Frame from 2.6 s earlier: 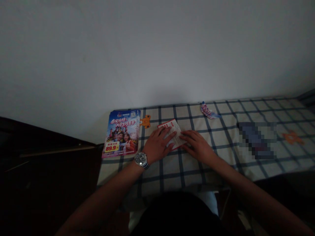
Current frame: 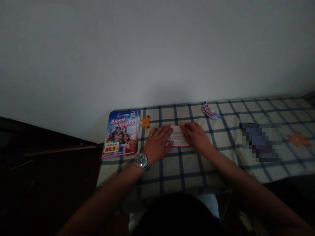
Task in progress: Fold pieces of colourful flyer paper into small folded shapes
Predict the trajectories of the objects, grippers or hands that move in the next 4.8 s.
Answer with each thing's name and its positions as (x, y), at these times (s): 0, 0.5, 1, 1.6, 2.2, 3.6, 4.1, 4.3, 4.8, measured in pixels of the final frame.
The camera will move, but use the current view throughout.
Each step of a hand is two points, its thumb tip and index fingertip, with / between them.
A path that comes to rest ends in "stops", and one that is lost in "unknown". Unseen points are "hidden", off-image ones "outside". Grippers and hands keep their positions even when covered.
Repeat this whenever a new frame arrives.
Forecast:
red and white folded flyer: (175, 136) (176, 136) (175, 137) (176, 136) (168, 131) stops
left hand: (172, 141)/(175, 130) (171, 141)/(174, 130) (169, 140)/(173, 130) (177, 154)/(180, 143) (173, 146)/(175, 133) (172, 148)/(173, 137) (172, 148)/(173, 138) (172, 146)/(173, 138) (173, 149)/(175, 140)
right hand: (184, 132)/(180, 126) (190, 133)/(185, 128) (191, 133)/(186, 128) (190, 132)/(186, 127) (188, 136)/(184, 133) (183, 146)/(179, 139) (184, 145)/(179, 140) (183, 145)/(179, 139) (184, 141)/(181, 141)

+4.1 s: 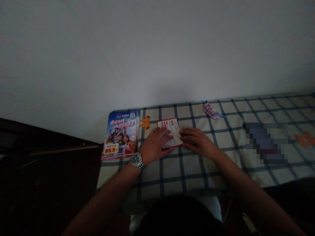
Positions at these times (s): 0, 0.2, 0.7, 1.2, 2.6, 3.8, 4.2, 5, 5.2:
left hand: (173, 149)/(174, 139) (173, 147)/(174, 139) (174, 150)/(175, 140) (170, 145)/(175, 139) (170, 143)/(171, 141) (171, 143)/(171, 141) (171, 141)/(172, 132) (170, 137)/(172, 125) (169, 137)/(171, 127)
right hand: (185, 145)/(180, 140) (184, 146)/(180, 139) (185, 142)/(181, 141) (185, 142)/(182, 140) (185, 140)/(183, 139) (185, 141)/(184, 139) (185, 139)/(183, 137) (180, 130)/(178, 124) (179, 130)/(177, 123)

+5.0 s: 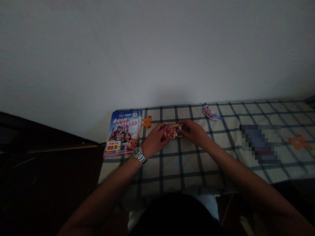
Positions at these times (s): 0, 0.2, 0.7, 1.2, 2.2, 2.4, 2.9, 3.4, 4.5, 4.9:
left hand: (170, 137)/(172, 125) (170, 136)/(171, 127) (169, 132)/(171, 126) (169, 133)/(171, 127) (169, 133)/(172, 127) (168, 132)/(169, 126) (168, 131)/(167, 125) (168, 131)/(166, 126) (169, 136)/(175, 129) (175, 145)/(179, 133)

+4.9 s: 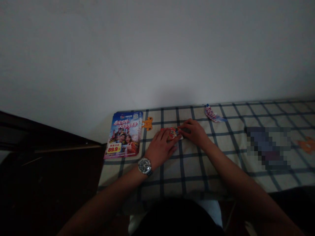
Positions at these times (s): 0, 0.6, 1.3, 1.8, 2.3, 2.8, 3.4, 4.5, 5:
right hand: (180, 131)/(179, 128) (182, 131)/(179, 126) (182, 131)/(178, 127) (181, 132)/(178, 128) (181, 132)/(178, 128) (181, 132)/(179, 129) (182, 133)/(179, 129) (178, 138)/(177, 133) (178, 138)/(177, 134)

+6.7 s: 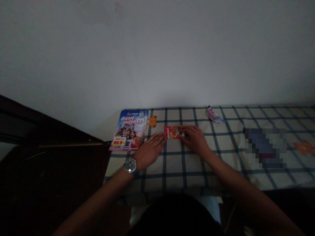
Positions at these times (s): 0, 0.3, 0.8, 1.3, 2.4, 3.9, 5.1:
red and white folded flyer: (174, 132) (174, 133) (174, 132) (175, 132) (179, 131) (176, 140) (181, 144)
left hand: (163, 148)/(168, 139) (163, 147)/(167, 139) (167, 148)/(171, 138) (175, 141)/(177, 136) (174, 132)/(174, 133) (172, 131)/(171, 133) (171, 138)/(170, 136)
right hand: (180, 136)/(179, 131) (180, 136)/(179, 131) (180, 137)/(179, 131) (183, 138)/(179, 132) (186, 131)/(184, 130) (181, 131)/(179, 135) (180, 134)/(179, 137)

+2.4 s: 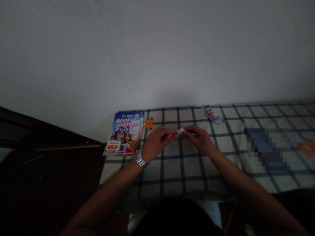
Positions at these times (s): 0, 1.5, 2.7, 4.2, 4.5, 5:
red and white folded flyer: (177, 134) (174, 142) (179, 147) (173, 144) stops
right hand: (184, 133)/(182, 132) (179, 134)/(177, 137) stops

